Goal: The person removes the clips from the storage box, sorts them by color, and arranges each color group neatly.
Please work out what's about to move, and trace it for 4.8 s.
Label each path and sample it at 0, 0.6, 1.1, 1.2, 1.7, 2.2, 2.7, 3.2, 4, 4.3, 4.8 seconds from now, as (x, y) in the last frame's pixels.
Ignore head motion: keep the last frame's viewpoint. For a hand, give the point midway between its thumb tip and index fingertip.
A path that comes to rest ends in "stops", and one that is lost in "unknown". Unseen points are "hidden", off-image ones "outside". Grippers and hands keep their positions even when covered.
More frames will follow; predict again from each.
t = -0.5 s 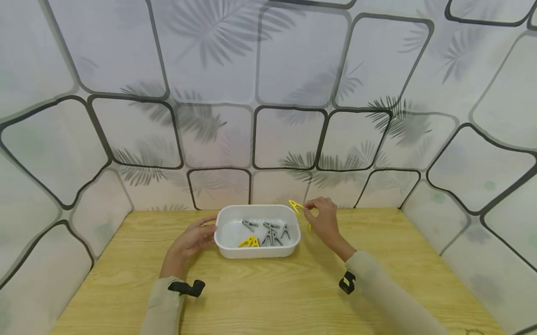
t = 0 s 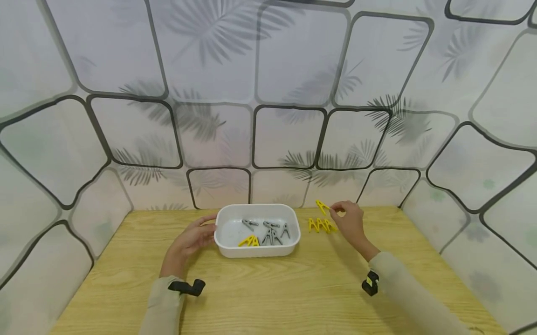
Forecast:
yellow clothespin: (322, 207) (338, 213) (340, 222) stops
right hand: (330, 209) (345, 215) (347, 223) (348, 223) (350, 225) (349, 228) (347, 228) (346, 227) (338, 221) (328, 214) (292, 210)

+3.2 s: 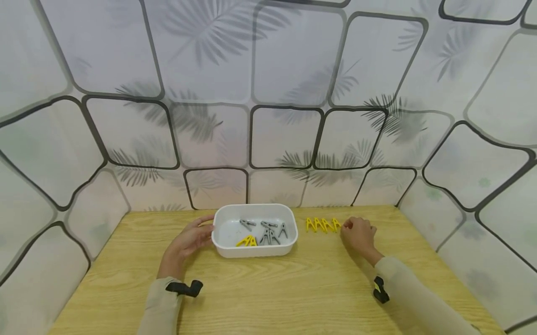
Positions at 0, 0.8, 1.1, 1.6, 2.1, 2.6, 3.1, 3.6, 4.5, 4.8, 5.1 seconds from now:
yellow clothespin: (253, 241) (253, 241) (253, 241) (253, 241) (253, 241) (253, 241) (252, 241) (249, 238) (244, 235) (243, 224) (246, 217)
right hand: (344, 226) (336, 220) (325, 213) (290, 210) (259, 228) (254, 241) (256, 241) (253, 241) (252, 233) (251, 225) (254, 218)

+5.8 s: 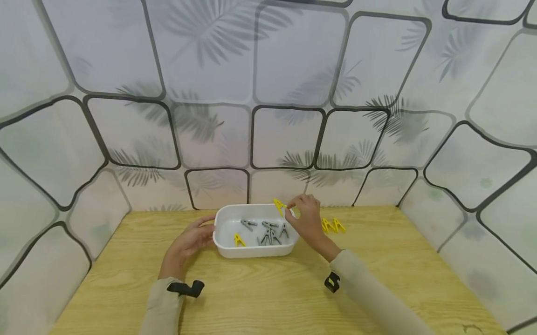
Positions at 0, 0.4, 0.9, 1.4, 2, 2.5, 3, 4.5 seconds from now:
yellow clothespin: (279, 206) (304, 205) (339, 208) (347, 212) (348, 220) (348, 222) (346, 223) (343, 224)
right hand: (287, 209) (312, 210) (344, 212) (354, 218) (353, 224) (354, 225) (352, 228) (349, 221)

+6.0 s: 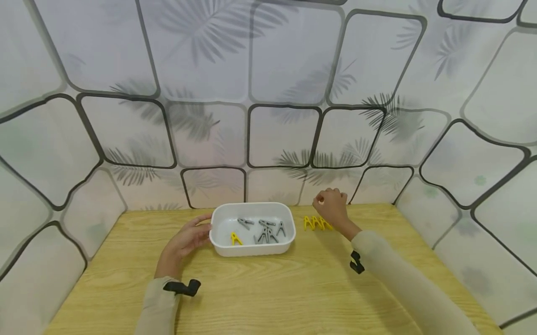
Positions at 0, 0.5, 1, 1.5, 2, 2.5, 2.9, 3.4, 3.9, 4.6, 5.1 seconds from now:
yellow clothespin: (235, 239) (235, 239) (235, 239) (235, 239) (236, 239) (235, 238) (233, 237) (233, 239) (234, 238) (236, 225) (240, 216)
right hand: (315, 201) (286, 201) (259, 210) (245, 228) (241, 238) (241, 241) (241, 238) (242, 240) (244, 237) (245, 225) (249, 217)

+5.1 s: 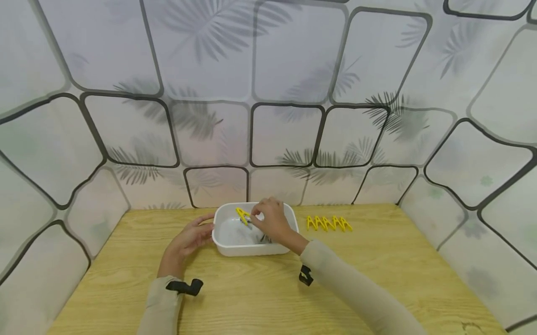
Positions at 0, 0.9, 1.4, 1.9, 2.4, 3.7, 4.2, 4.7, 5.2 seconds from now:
yellow clothespin: (243, 216) (273, 206) (302, 205) (331, 205) (351, 208) (354, 222) stops
right hand: (252, 217) (281, 209) (308, 209) (336, 210) (356, 213) (361, 227) (361, 229) (361, 227) (356, 219)

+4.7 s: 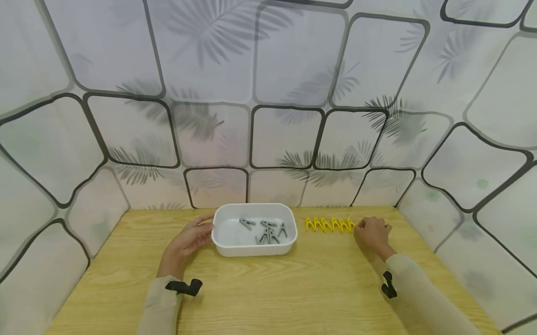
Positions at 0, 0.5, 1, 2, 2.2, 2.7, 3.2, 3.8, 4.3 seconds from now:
right hand: (359, 229) (354, 221) (331, 205) (275, 215) (273, 219) (273, 223) (275, 225) (275, 223) (273, 215)

